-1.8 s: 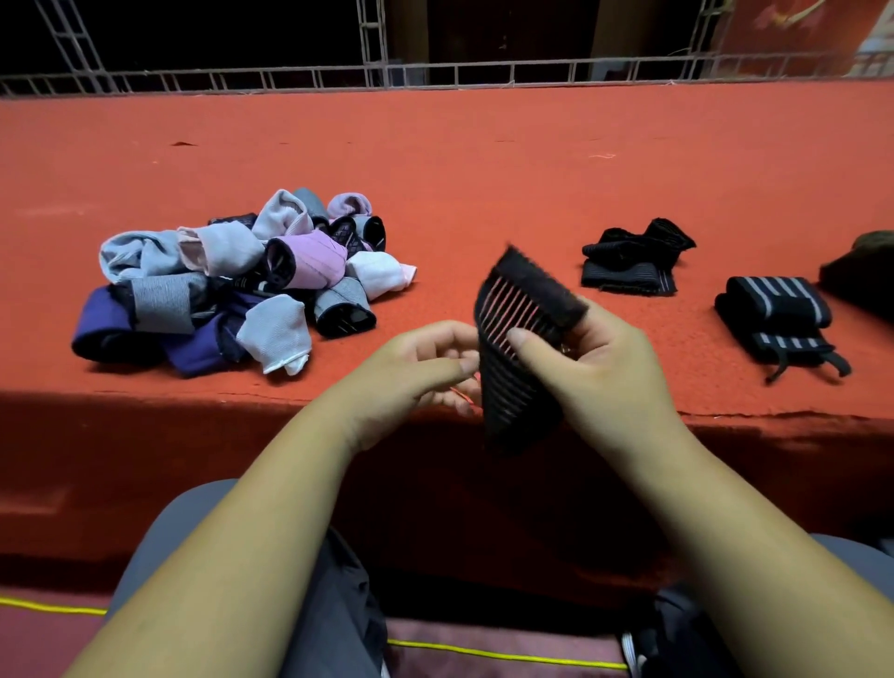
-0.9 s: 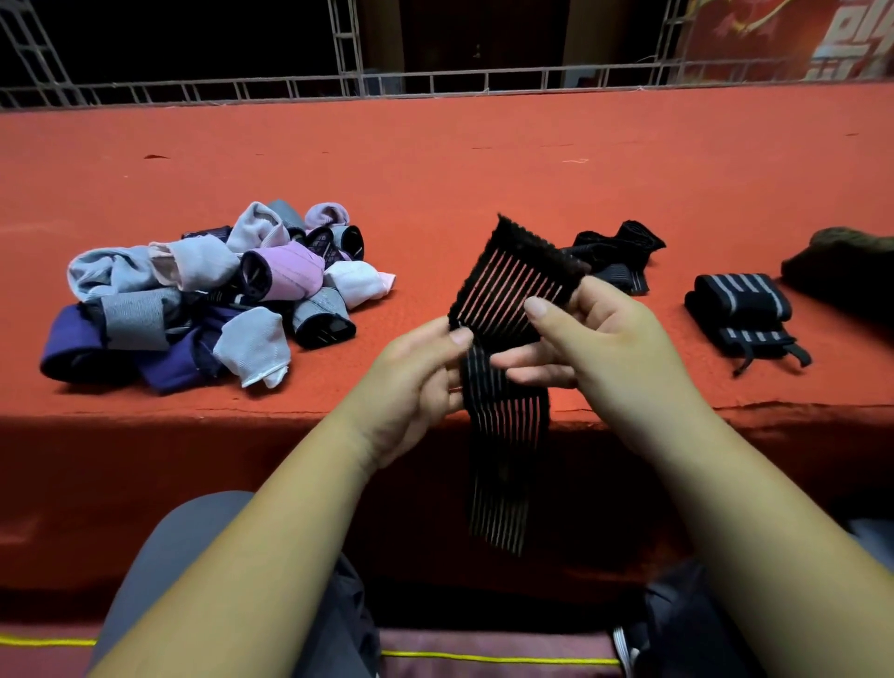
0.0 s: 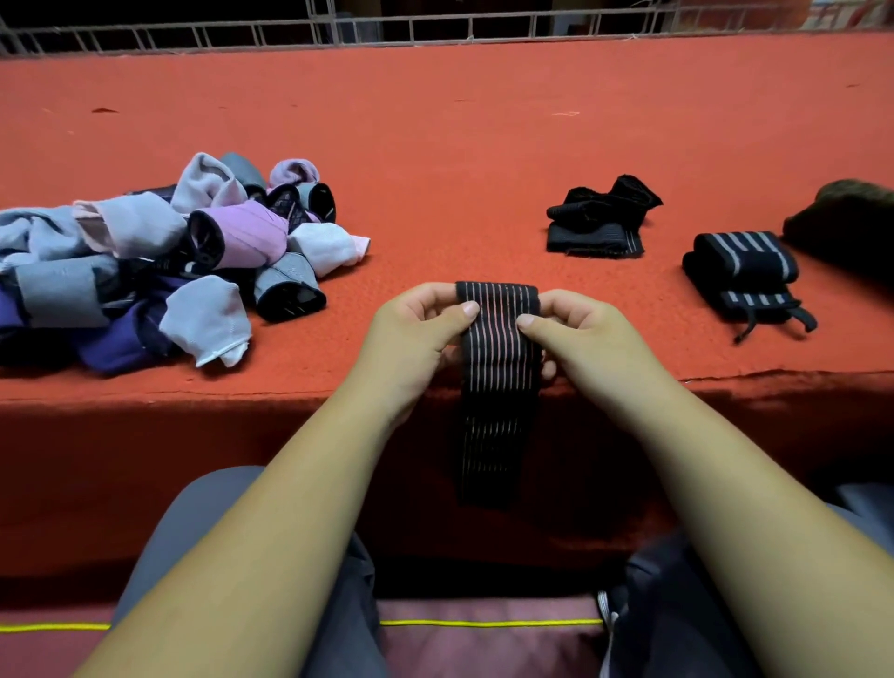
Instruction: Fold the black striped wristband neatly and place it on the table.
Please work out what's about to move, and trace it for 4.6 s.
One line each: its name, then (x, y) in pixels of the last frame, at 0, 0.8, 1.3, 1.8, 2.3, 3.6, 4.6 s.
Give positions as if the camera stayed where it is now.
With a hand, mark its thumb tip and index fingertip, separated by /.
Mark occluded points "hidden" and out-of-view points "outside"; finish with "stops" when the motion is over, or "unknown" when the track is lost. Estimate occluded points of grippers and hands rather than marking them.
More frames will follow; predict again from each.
black wristband with thin white stripes: (497, 380) (507, 389) (503, 389) (508, 390) (503, 393) (520, 378) (507, 359)
left hand: (470, 314)/(478, 301) (480, 327)/(489, 311) (480, 320)/(482, 304) (495, 339)/(475, 335) (472, 327)/(482, 326) (473, 326)/(478, 322) (483, 327)/(483, 310)
right hand: (525, 321)/(514, 325) (553, 335)/(517, 324) (554, 343)/(513, 330) (559, 334)/(518, 317) (556, 337)/(514, 323) (537, 331)/(546, 307) (531, 323)/(519, 304)

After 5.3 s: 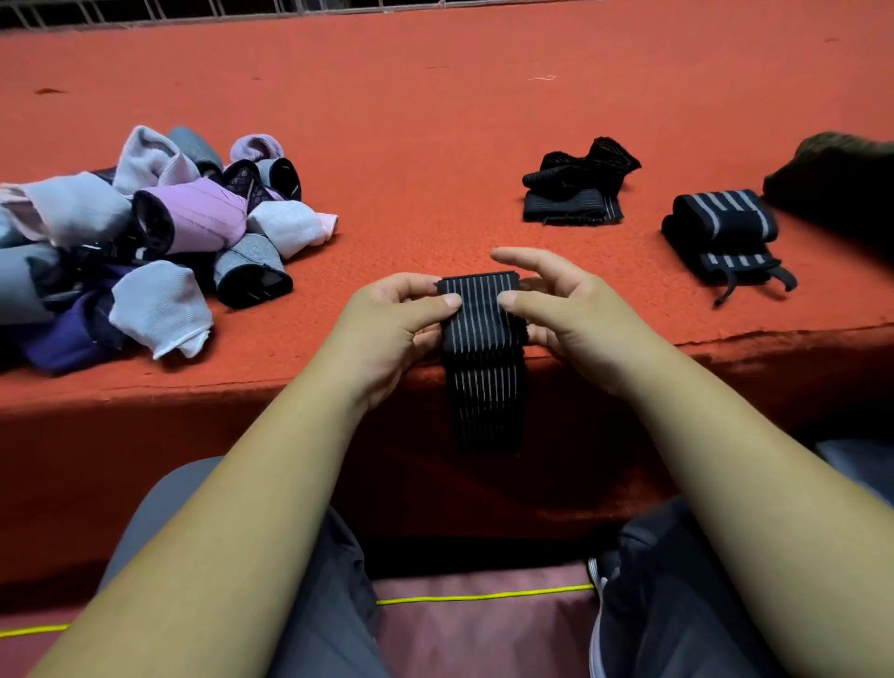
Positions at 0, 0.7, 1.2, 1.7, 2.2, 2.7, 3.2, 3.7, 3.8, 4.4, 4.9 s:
black wristband with thin white stripes: (483, 350) (482, 335) (483, 354) (475, 340) (471, 337) (485, 309) (480, 288) (483, 304) (476, 291) (541, 260) (633, 248)
left hand: (454, 305)/(452, 295) (456, 311)/(456, 295) (430, 313)/(446, 293) (446, 294)/(433, 281) (439, 283)/(434, 287) (456, 294)/(451, 292) (445, 290)/(450, 281) (454, 299)/(448, 283) (450, 294)/(445, 276) (518, 291)/(512, 266) (617, 292)/(614, 257)
right hand: (506, 301)/(492, 269) (500, 303)/(494, 307) (529, 308)/(493, 301) (507, 296)/(502, 272) (504, 297)/(499, 267) (507, 288)/(507, 276) (515, 291)/(490, 272) (515, 290)/(507, 253) (509, 293)/(508, 263) (584, 276)/(574, 250) (679, 273)/(665, 259)

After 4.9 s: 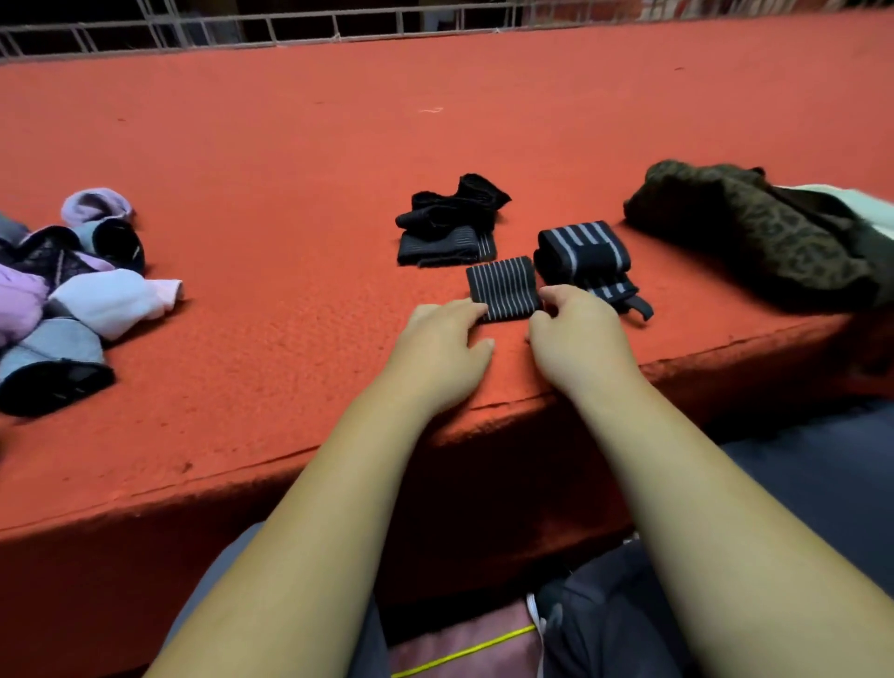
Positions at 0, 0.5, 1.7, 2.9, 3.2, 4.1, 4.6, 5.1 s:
black wristband with thin white stripes: (446, 247) (446, 247) (382, 310) (285, 381) (328, 351) (369, 518) (362, 440) (356, 433)
left hand: (488, 338)/(484, 300) (474, 322)/(472, 293) (347, 316)/(353, 306) (218, 368)/(224, 340) (215, 390)/(235, 375) (297, 478)/(303, 481) (292, 406)/(292, 423) (281, 344)/(295, 336)
right hand: (544, 314)/(531, 298) (544, 299)/(525, 281) (404, 312)/(414, 283) (268, 381)/(278, 385) (392, 303)/(378, 315) (384, 363)/(384, 350) (349, 360)/(349, 350) (352, 375)/(341, 373)

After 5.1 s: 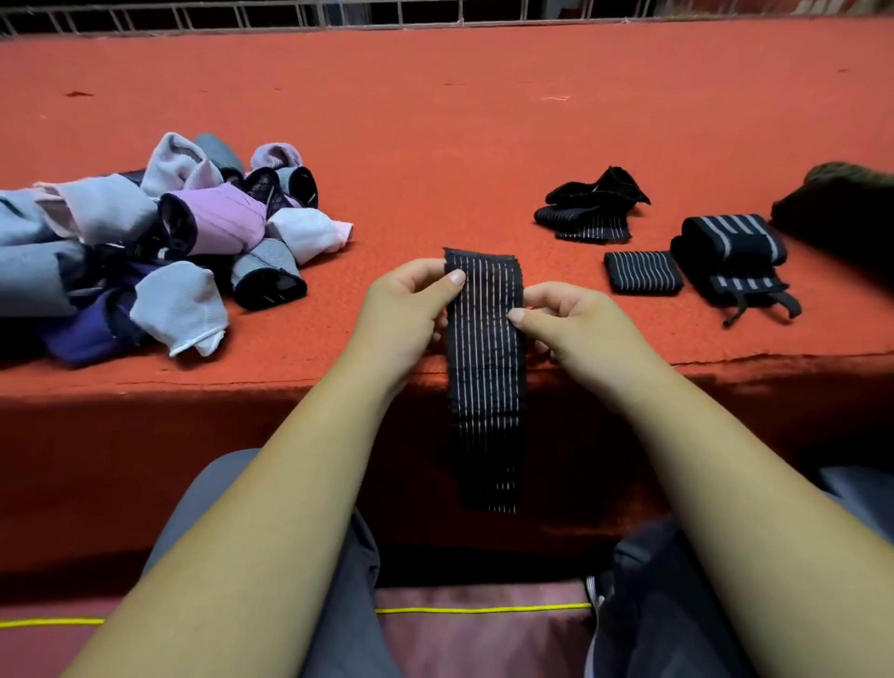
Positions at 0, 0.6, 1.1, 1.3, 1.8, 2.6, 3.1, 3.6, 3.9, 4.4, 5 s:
black wristband with thin white stripes: (485, 375) (495, 370) (495, 382) (494, 382) (496, 367) (496, 357) (499, 370) (496, 365) (491, 360) (498, 354) (499, 337)
left hand: (457, 279)/(467, 275) (455, 325)/(477, 310) (462, 325)/(480, 310) (449, 325)/(480, 312) (468, 315)/(465, 294) (465, 321)/(454, 275) (451, 311)/(464, 294) (475, 319)/(474, 301) (471, 313)/(470, 299) (471, 324)/(477, 304) (470, 325)/(475, 297)
right hand: (514, 314)/(503, 312) (535, 318)/(510, 311) (546, 321)/(512, 320) (528, 325)/(508, 321) (496, 345)/(500, 309) (525, 316)/(513, 304) (550, 329)/(507, 317) (517, 322)/(509, 322) (515, 316)/(507, 313) (523, 319)/(512, 309) (528, 313)/(511, 311)

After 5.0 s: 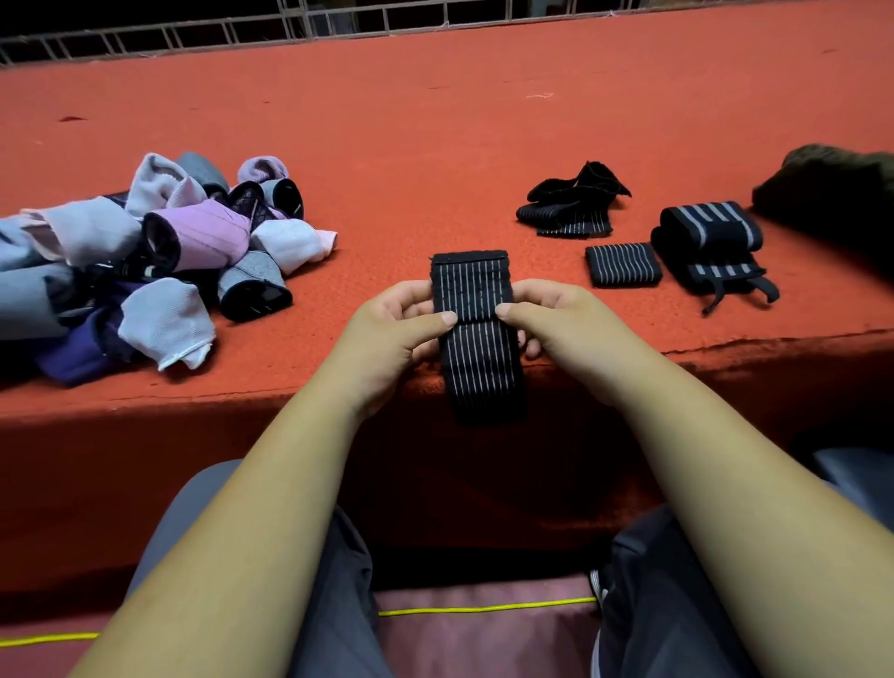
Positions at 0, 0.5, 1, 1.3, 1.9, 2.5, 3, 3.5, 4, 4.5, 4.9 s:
black wristband with thin white stripes: (478, 335) (488, 348) (479, 339) (473, 329) (475, 312) (487, 321) (483, 318) (551, 280) (605, 273) (604, 269) (602, 266)
left hand: (449, 325)/(453, 297) (435, 311)/(450, 300) (446, 312)/(445, 296) (441, 300)/(448, 290) (453, 323)/(453, 303) (433, 317)/(449, 305) (457, 308)/(452, 295) (531, 259)/(516, 253) (582, 275)/(597, 255) (581, 260)/(594, 247) (549, 238)/(550, 218)
right hand: (505, 310)/(488, 309) (524, 319)/(487, 307) (500, 297)/(484, 308) (495, 310)/(484, 318) (498, 304)/(489, 308) (527, 298)/(487, 290) (510, 301)/(510, 270) (599, 258)/(601, 253) (646, 274)/(641, 264) (657, 265)/(645, 244) (663, 246)/(643, 238)

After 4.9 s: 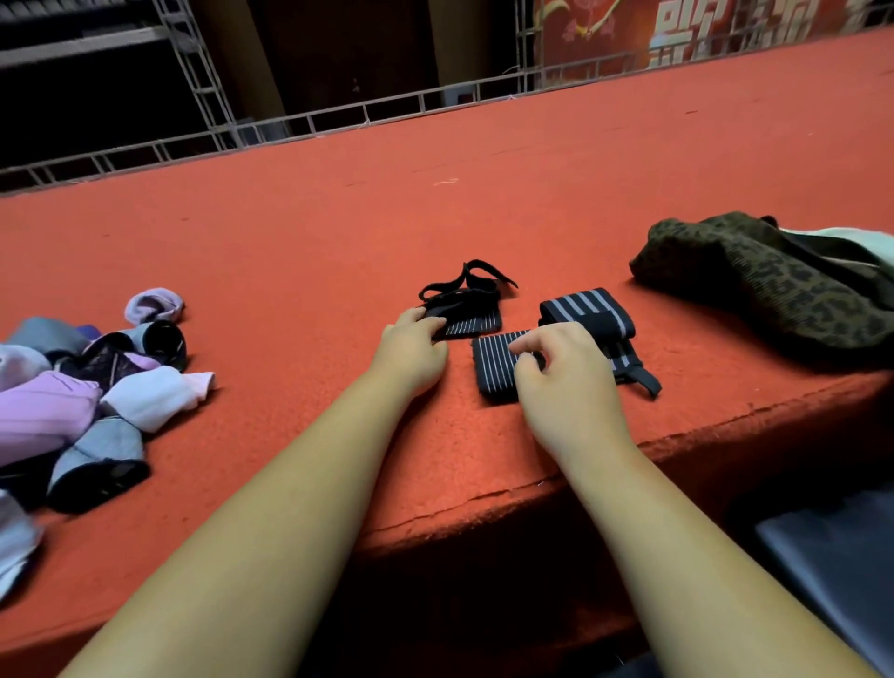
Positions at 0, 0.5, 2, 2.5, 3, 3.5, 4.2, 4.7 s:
black wristband with thin white stripes: (500, 362) (524, 348) stops
black wristband with thin white stripes: (458, 315) (359, 337) (284, 471) (328, 554) (328, 558) (341, 525) (363, 523) (365, 520)
left hand: (439, 345)/(441, 321) (331, 310)/(331, 293) (201, 439)/(181, 419) (229, 472)/(261, 441) (236, 453)/(253, 429) (259, 456)/(264, 430) (303, 498)/(302, 481) (283, 501)/(289, 482)
right hand: (533, 355)/(512, 349) (453, 367)/(442, 358) (352, 502)/(335, 529) (300, 517)/(298, 508) (302, 531)/(304, 537) (346, 488)/(327, 495) (380, 447)/(376, 434) (383, 437)/(382, 426)

